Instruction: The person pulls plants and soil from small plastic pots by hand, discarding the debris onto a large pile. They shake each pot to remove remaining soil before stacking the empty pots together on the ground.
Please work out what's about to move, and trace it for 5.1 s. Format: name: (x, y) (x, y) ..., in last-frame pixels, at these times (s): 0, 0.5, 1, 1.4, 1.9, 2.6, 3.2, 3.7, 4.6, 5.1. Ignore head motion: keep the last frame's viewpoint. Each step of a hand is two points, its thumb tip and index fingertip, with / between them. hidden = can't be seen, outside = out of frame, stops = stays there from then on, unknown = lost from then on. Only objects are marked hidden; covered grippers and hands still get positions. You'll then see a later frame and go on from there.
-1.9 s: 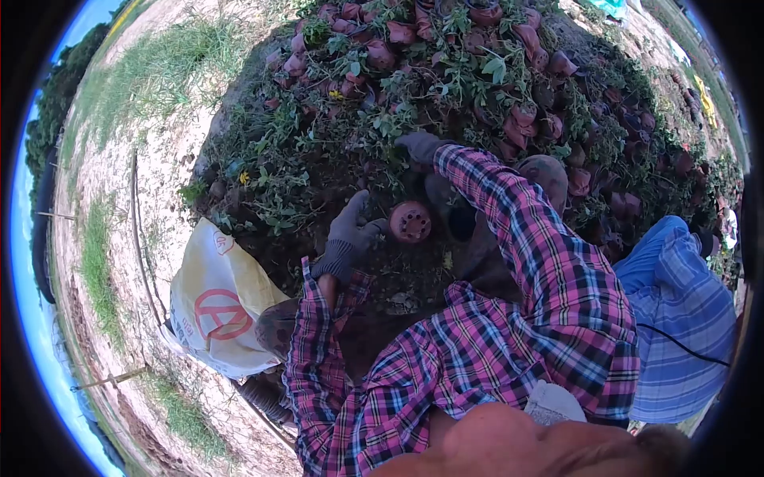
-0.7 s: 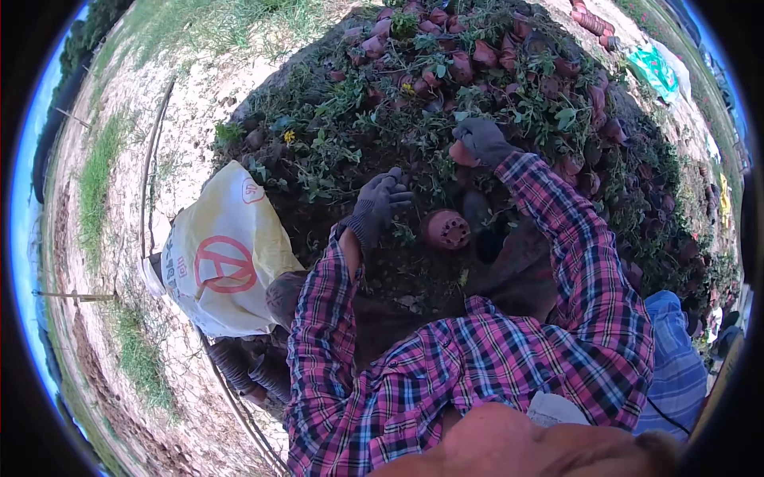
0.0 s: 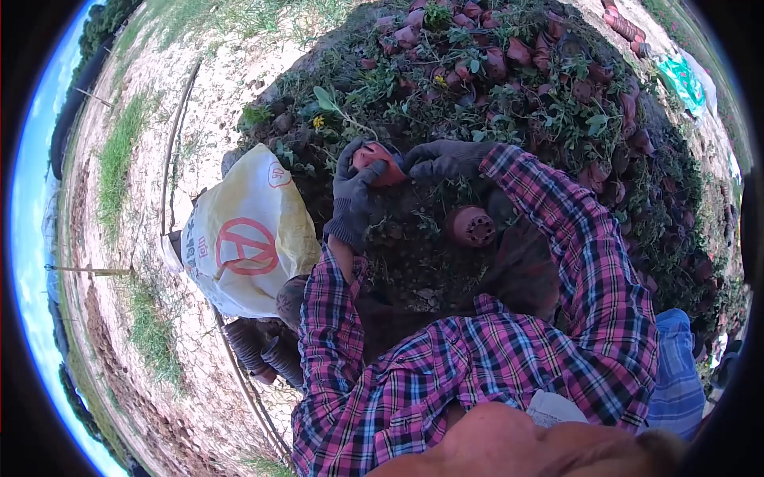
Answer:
stack of nested plastic pots: (472, 227) (472, 227) (472, 227) (475, 230) (479, 234) (436, 214) (198, 308) (229, 330) (261, 347) hidden
stack of nested dark-rimmed pots: (284, 360) (284, 360) (284, 360) (284, 360) (284, 360) (284, 360) (284, 360) (280, 368) (294, 374) (269, 344)
small reddish plastic pot: (380, 165) (366, 158) (410, 181) (489, 231) (476, 228) (418, 221) (198, 347) (233, 357) hidden hidden
left hand: (380, 165)/(363, 142) (368, 169)/(336, 134) (402, 194)/(400, 164) (482, 239)/(490, 211) (470, 239)/(486, 217) (429, 225)/(405, 215) (212, 338)/(187, 337) (262, 368)/(262, 377) (295, 363)/(287, 370) (288, 322)/(270, 325)
right hand: (414, 173)/(406, 172) (396, 143)/(395, 141) (422, 163)/(425, 167) (502, 245)/(477, 199) (484, 236)/(471, 202) (456, 212)/(447, 202) (198, 305)/(195, 290) (230, 339)/(224, 318) (263, 348)/(252, 330) (221, 311)/(205, 304)

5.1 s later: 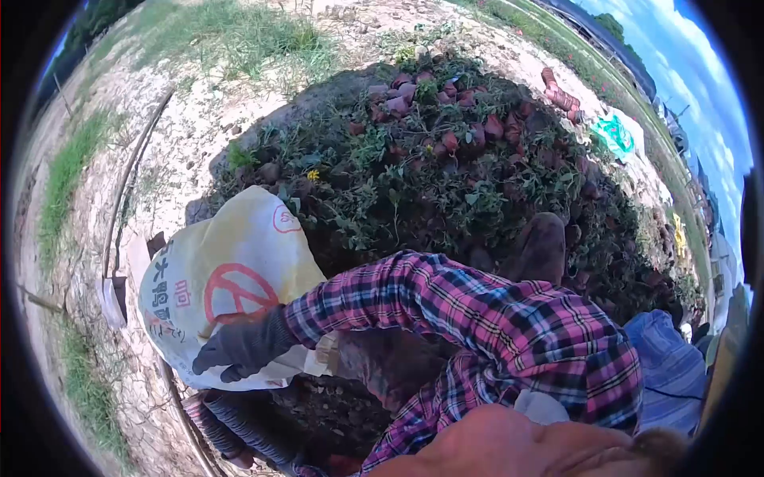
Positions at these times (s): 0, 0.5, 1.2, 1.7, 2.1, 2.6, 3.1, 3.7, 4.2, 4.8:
small reddish plastic pot: hidden hidden hidden hidden hidden hidden hidden (465, 211) (443, 239) (443, 250)
broad-leaved plant with soil clump: hidden hidden hidden hidden hidden hidden hidden (500, 240) (491, 273) (488, 278)
left hand: (279, 392)/(256, 397) (218, 313)/(177, 314) (449, 222)/(436, 201) (447, 227)/(434, 206) (425, 234)/(415, 212) (445, 235)/(434, 212) (451, 241)/(439, 219) (470, 222)/(461, 220) (446, 252)/(435, 248) (438, 253)/(429, 247)
right hand: (227, 378)/(203, 369) (473, 207)/(467, 200) (574, 158)/(575, 160) (579, 147)/(578, 144) (570, 166)/(571, 160) (570, 161)/(571, 167) (573, 169)/(570, 168) (482, 212)/(488, 205) (455, 235)/(448, 225) (456, 246)/(445, 231)

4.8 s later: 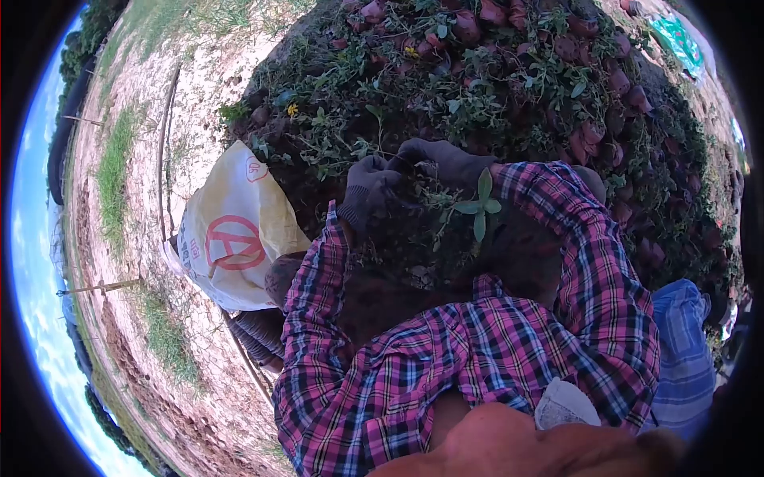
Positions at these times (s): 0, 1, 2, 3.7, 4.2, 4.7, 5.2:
small reddish plastic pot: (403, 174) (411, 154) (428, 146) (413, 203) (395, 163) (407, 155) (390, 148)
broad-leaved plant with soil clump: (466, 207) (461, 112) (484, 107) (405, 70) hidden hidden hidden
left hand: (398, 179)/(390, 171) (409, 159)/(400, 144) (414, 165)/(399, 146) (401, 231)/(399, 231) (451, 184)/(451, 170) (431, 178)/(420, 141) (408, 176)/(375, 136)
right hand: (420, 169)/(403, 152) (416, 152)/(406, 147) (425, 154)/(421, 127) (393, 119)/(388, 120) (451, 134)/(459, 126) (428, 125)/(414, 137) (406, 135)/(399, 149)

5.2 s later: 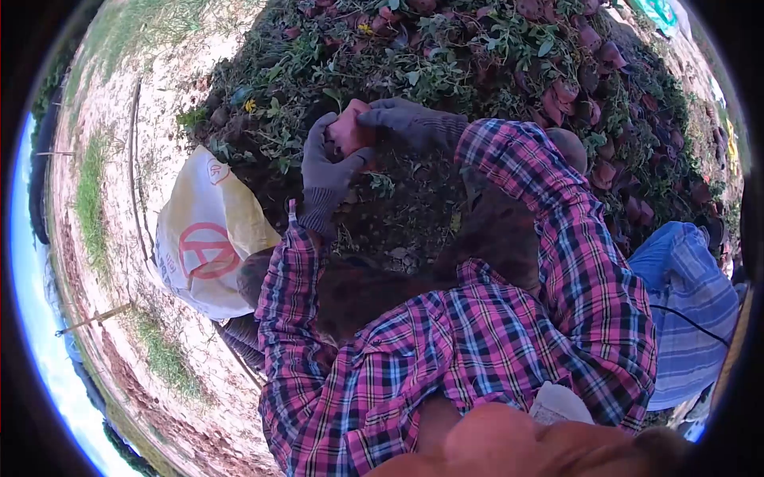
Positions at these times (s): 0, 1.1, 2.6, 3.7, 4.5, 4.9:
small reddish plastic pot: (350, 129) (441, 190) stops
small reddish plastic pot: hidden (555, 106) (350, 141) (355, 137) (382, 118) (392, 123)
yellow-flowered plant with soil clump: hidden hidden (379, 178) (371, 158) hidden hidden
left hand: (370, 155)/(331, 118) (358, 162)/(342, 135) (328, 149)/(322, 144) (340, 139)/(332, 123) (385, 140)/(351, 103) (386, 148)/(367, 112)
right hand: (362, 111)/(357, 128) (555, 97)/(557, 86) (368, 143)/(372, 132) (381, 132)/(364, 130) (371, 141)/(360, 133) (382, 147)/(364, 136)

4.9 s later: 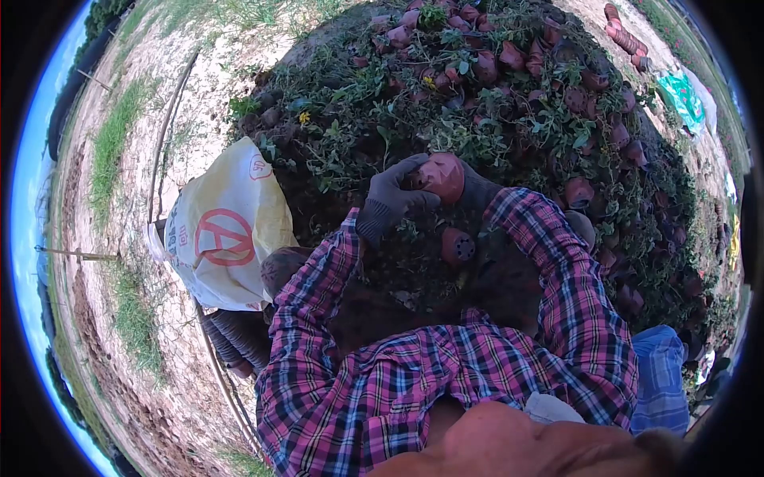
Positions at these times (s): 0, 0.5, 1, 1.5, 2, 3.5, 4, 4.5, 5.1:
small reddish plastic pot: (457, 246) (457, 246) (457, 246) (457, 246) (457, 246) (431, 177) (439, 161) hidden hidden
small reddish plastic pot: (438, 178) (439, 181) (421, 232) (406, 187) (412, 192) (406, 178) (417, 160) (412, 155) (448, 186)
left hand: (430, 198)/(421, 162) (406, 193)/(409, 190) (403, 227)/(402, 220) (378, 179)/(377, 175) (419, 205)/(399, 175) (409, 169)/(420, 159) (404, 158)/(411, 151) (433, 173)/(422, 153) (382, 183)/(367, 146)
right hand: (422, 196)/(409, 182) (450, 176)/(446, 165) (372, 113)/(365, 107) (416, 163)/(406, 176) (446, 201)/(444, 196) (427, 213)/(411, 182) (428, 148)/(407, 153) (434, 123)/(401, 134) (454, 162)/(452, 167)

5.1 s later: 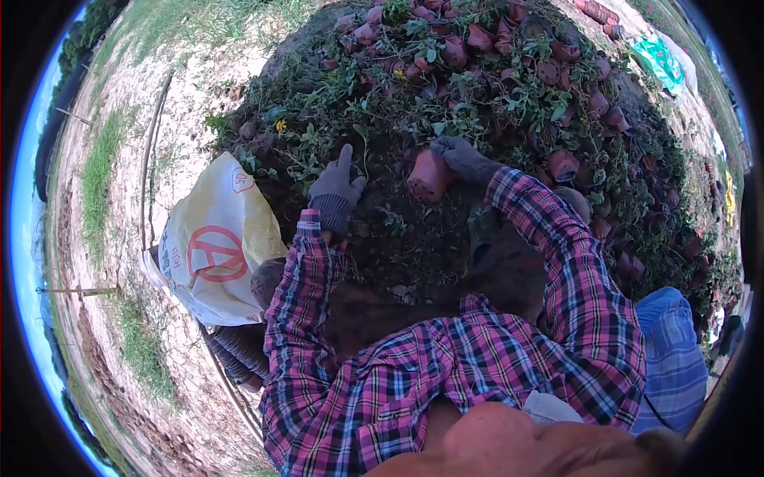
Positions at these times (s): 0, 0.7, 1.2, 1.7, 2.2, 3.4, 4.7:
small reddish plastic pot: (430, 174) (445, 222) stops
small reddish plastic pot: hidden hidden hidden (348, 143) (361, 152) (386, 150) (379, 190)
left hand: (362, 179)/(343, 145) (362, 180)/(347, 158) (355, 200)/(349, 177) (356, 156)/(339, 150) (376, 165)/(347, 146) (386, 150)/(368, 132) (349, 193)/(351, 180)
right hand: (433, 150)/(431, 155) (412, 163)/(410, 157) (391, 137)/(393, 124) (364, 126)/(365, 131) (378, 130)/(374, 139) (399, 152)/(392, 149) (344, 88)/(328, 94)

